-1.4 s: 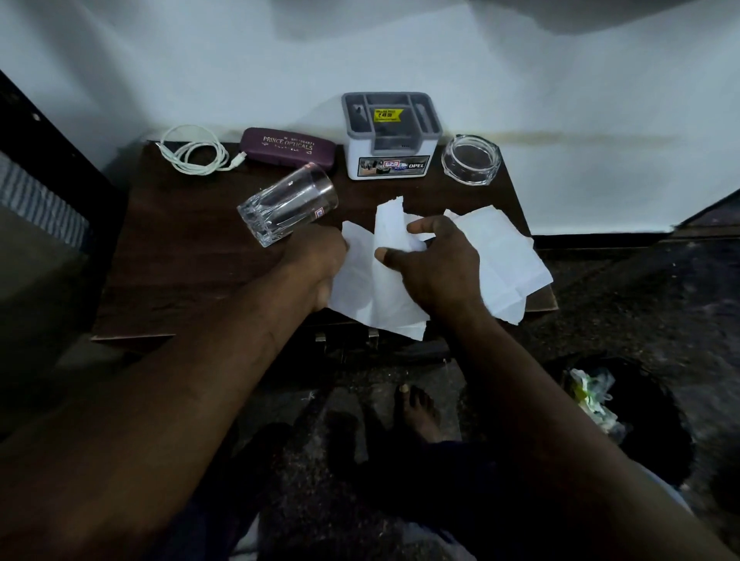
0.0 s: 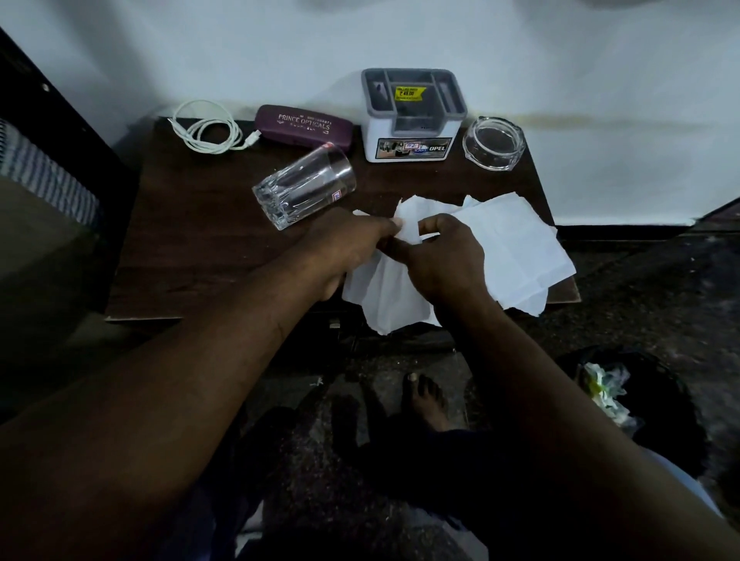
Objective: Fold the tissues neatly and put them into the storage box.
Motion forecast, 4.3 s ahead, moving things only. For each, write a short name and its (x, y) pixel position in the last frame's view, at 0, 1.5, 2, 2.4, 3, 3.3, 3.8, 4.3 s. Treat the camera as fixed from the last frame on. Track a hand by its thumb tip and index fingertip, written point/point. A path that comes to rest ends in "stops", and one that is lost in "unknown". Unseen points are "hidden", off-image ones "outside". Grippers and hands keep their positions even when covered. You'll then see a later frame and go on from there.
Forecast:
stack of white tissues: (393, 278) (406, 270) (407, 241) (424, 226) (507, 201) (516, 236) (508, 247) (504, 251)
left hand: (403, 219)/(391, 232) (377, 245)/(365, 238) (399, 217)/(410, 207) (399, 194)/(418, 185) (477, 224)/(470, 208) (489, 261)/(486, 250) (467, 231)/(452, 224) (475, 231)/(470, 235)
right hand: (374, 231)/(411, 231) (436, 253)/(455, 230) (432, 197)/(470, 200) (463, 194)/(444, 193) (520, 186)/(533, 178) (522, 222)/(538, 209) (525, 230)/(556, 221) (513, 243)/(547, 245)

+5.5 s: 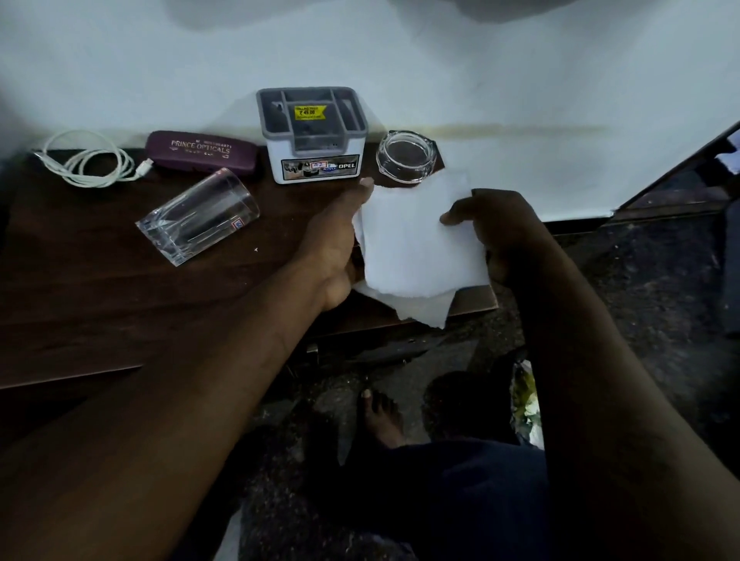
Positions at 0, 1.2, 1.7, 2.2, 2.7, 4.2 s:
stack of white tissues: (419, 236) (415, 218) (427, 273) (425, 250) (423, 271) (418, 217)
left hand: (375, 190)/(388, 200) (383, 214)/(388, 203) (376, 258)/(378, 250) (372, 248)/(365, 252) (392, 251)/(379, 253) (391, 210)/(393, 191)
right hand: (447, 227)/(441, 215) (435, 191)/(419, 197) (430, 257)/(449, 248) (435, 237)/(447, 233) (426, 259)/(445, 251) (434, 214)/(434, 200)

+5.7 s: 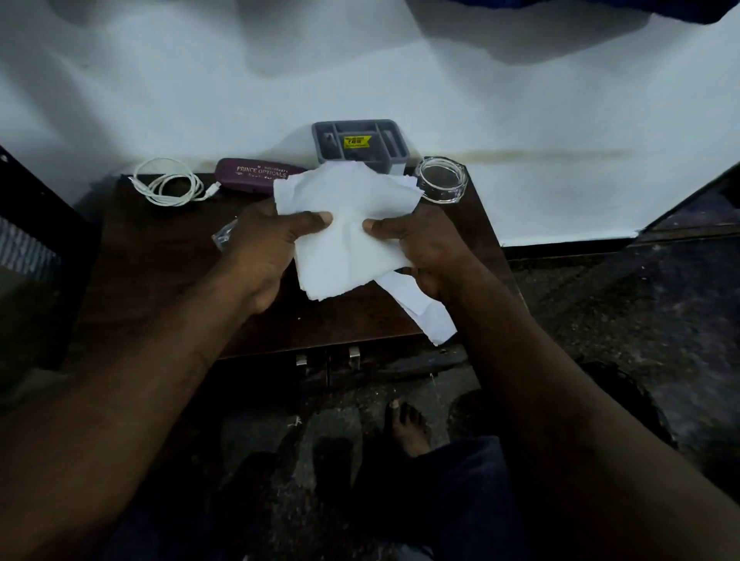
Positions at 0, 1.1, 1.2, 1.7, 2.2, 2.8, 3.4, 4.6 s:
stack of white tissues: (347, 228) (459, 292) (459, 290) (454, 285) (450, 286) (452, 288) (447, 283) (408, 280)
left hand: (328, 222)/(322, 200) (427, 269)/(433, 261) (425, 259)/(434, 253) (415, 258)/(405, 235) (419, 252)/(405, 235) (417, 259)/(398, 246) (437, 265)/(424, 256) (370, 264)/(361, 222)
right hand: (364, 234)/(367, 218) (467, 301)/(477, 296) (466, 297)/(479, 294) (456, 294)/(472, 293) (457, 294)/(473, 293) (472, 301)/(488, 317) (464, 302)/(479, 297) (448, 275)/(476, 276)

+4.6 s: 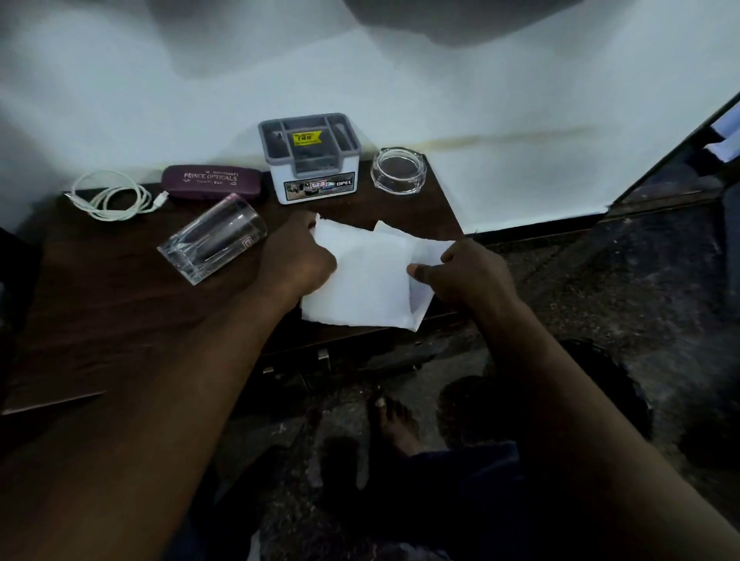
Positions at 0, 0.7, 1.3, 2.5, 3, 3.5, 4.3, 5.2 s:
stack of white tissues: (370, 275) (373, 280) (372, 264) (390, 277) (373, 234) (327, 218) (267, 198) (293, 206)
left hand: (329, 263)/(317, 220) (340, 254)/(322, 238) (359, 250)/(350, 231) (359, 266)/(349, 255) (362, 228)/(358, 228) (304, 216)/(298, 188) (240, 193)/(235, 181) (269, 194)/(259, 196)
right hand: (408, 267)/(438, 265) (397, 280)/(427, 286) (400, 266)/(427, 280) (405, 256)/(427, 259) (386, 227)/(390, 216) (341, 212)/(343, 195) (287, 199)/(280, 171) (302, 216)/(315, 197)

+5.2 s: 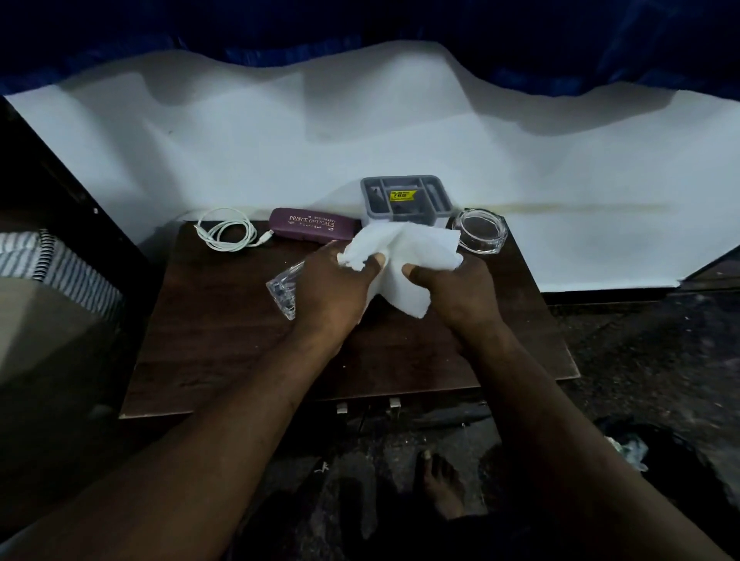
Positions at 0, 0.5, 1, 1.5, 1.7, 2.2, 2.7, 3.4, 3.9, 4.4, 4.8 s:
stack of white tissues: (399, 261) (405, 276) (407, 272) (417, 257) (405, 261) (395, 262) (386, 269) (372, 274) (388, 273) (388, 262) (394, 247)
left hand: (384, 250)/(374, 251) (390, 247)/(383, 248) (390, 263)/(380, 261) (398, 260)/(386, 244) (385, 259)/(383, 246) (371, 237)/(377, 253) (370, 233)/(376, 262) (372, 254)/(378, 243) (383, 265)/(385, 257) (387, 243)/(385, 241) (390, 255)/(389, 235)
right hand: (404, 271)/(415, 253) (417, 261)/(423, 247) (419, 268)/(435, 253) (425, 264)/(434, 247) (422, 259)/(427, 248) (405, 255)/(414, 241) (381, 250)/(397, 237) (386, 260)/(392, 242) (399, 276)/(406, 265) (403, 264)/(407, 263) (408, 246)/(413, 245)

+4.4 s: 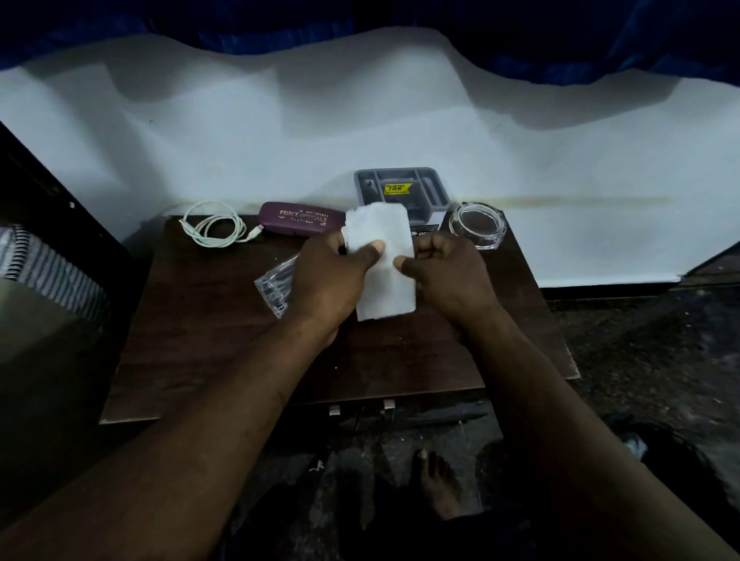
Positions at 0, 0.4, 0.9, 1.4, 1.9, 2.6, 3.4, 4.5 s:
stack of white tissues: (382, 260) (388, 244) (375, 228) (394, 155) (403, 128) (412, 134) (400, 143) (405, 153)
left hand: (380, 240)/(378, 238) (383, 252)/(382, 231) (372, 259)/(367, 234) (387, 195)/(382, 183) (385, 161)/(374, 159) (384, 166)/(380, 154) (389, 161)/(371, 166) (394, 158)/(380, 161)
right hand: (397, 262)/(402, 261) (402, 243)/(408, 242) (386, 250)/(394, 245) (408, 177)/(417, 173) (420, 157)/(424, 138) (411, 167)/(429, 159) (408, 157)/(421, 155) (415, 161)/(424, 168)

